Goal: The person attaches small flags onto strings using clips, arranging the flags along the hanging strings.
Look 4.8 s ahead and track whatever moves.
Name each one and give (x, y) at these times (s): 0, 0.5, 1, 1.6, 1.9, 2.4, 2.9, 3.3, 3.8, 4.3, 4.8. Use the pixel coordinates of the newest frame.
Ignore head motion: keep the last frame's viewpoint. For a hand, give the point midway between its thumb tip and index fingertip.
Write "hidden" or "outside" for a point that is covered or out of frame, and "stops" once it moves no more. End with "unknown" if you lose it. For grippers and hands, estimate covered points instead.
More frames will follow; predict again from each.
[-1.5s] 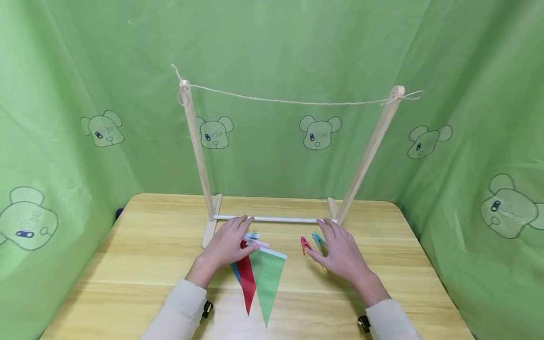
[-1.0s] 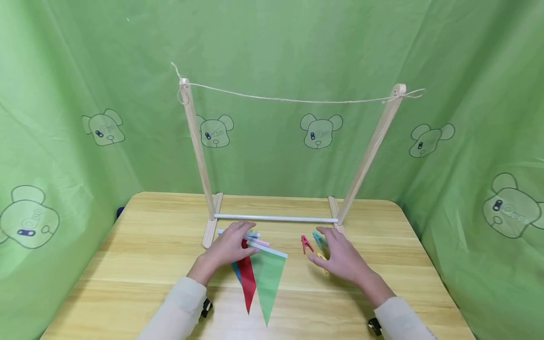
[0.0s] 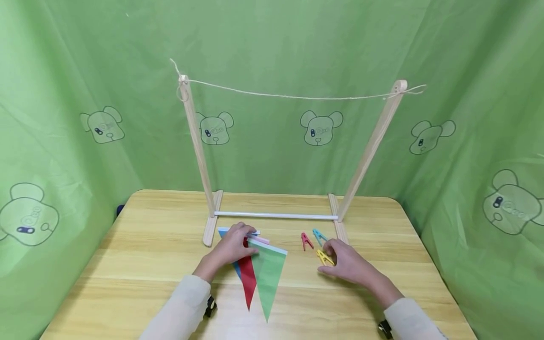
green triangular flag: (269, 271) (269, 271) (267, 269) (267, 269) (268, 269) (268, 269) (269, 269) (271, 266) (272, 265) (275, 265) (272, 260)

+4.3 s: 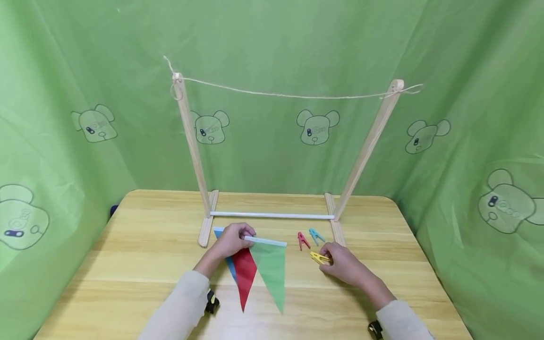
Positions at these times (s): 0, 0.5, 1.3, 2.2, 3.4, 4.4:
green triangular flag: (271, 265) (269, 261) (264, 253) (268, 235) (282, 207) (297, 187)
yellow clothespin: (320, 259) (321, 256) (325, 240) (330, 215) (338, 186) (355, 157)
left hand: (268, 238) (268, 235) (272, 226) (273, 212) (284, 188) (299, 166)
right hand: (333, 260) (334, 257) (338, 241) (346, 216) (356, 187) (374, 158)

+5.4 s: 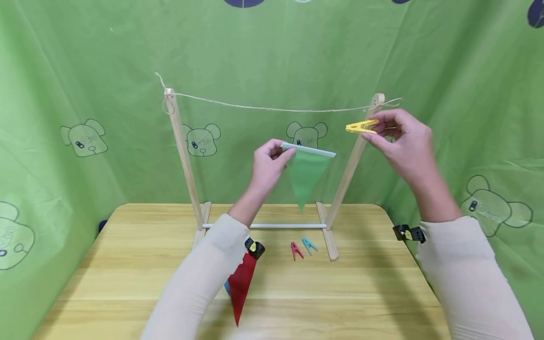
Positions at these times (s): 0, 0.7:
green triangular flag: (307, 169) (320, 154)
yellow clothespin: (361, 127) (368, 107)
left hand: (306, 150) (318, 134)
right hand: (379, 128) (387, 108)

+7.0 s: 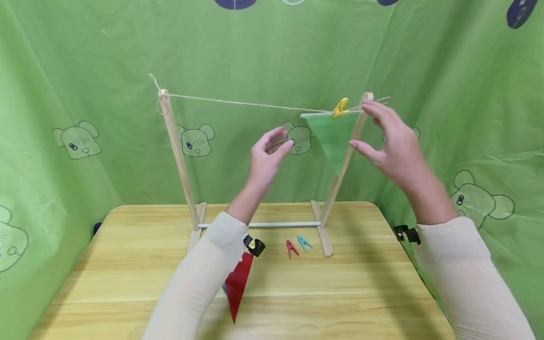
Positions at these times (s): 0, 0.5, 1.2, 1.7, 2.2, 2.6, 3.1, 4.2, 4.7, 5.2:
left hand: (302, 135) (292, 148) (284, 172) (276, 189) (266, 207) (261, 216) (254, 231) (244, 244) stops
right hand: (368, 125) (367, 149) (347, 181) (333, 201) (321, 215) (314, 226) (307, 238) (302, 249) stops

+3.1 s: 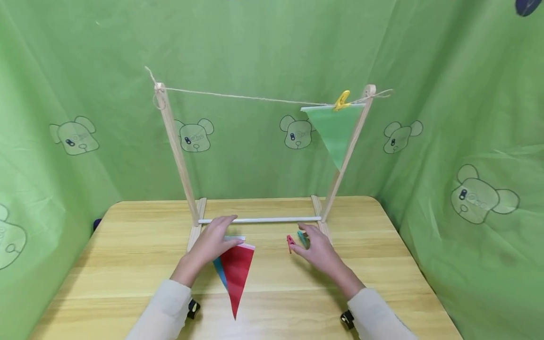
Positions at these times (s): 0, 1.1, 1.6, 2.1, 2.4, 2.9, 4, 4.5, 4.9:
left hand: (254, 227) (245, 240) (243, 240) (242, 242) stops
right hand: (308, 233) (302, 245) stops

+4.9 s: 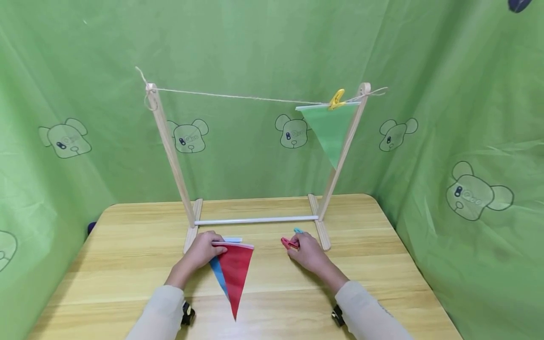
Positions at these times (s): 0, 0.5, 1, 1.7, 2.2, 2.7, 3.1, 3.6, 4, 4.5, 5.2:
red triangular flag: (235, 269) (238, 265) (239, 259) (238, 251) (239, 244) (238, 236) (240, 229) (241, 222) (243, 214) (243, 207) (246, 197)
red clothespin: (290, 244) (290, 244) (290, 241) (292, 232) (297, 223) (296, 214) (296, 207) (296, 196) (297, 187) (299, 175) (303, 156)
left hand: (240, 247) (241, 242) (243, 236) (244, 229) (243, 224) (243, 219) (244, 212) (247, 205) (247, 198) (249, 189) (252, 178)
right hand: (302, 247) (303, 246) (303, 242) (306, 233) (311, 223) (311, 214) (310, 207) (312, 197) (313, 188) (317, 175) (322, 156)

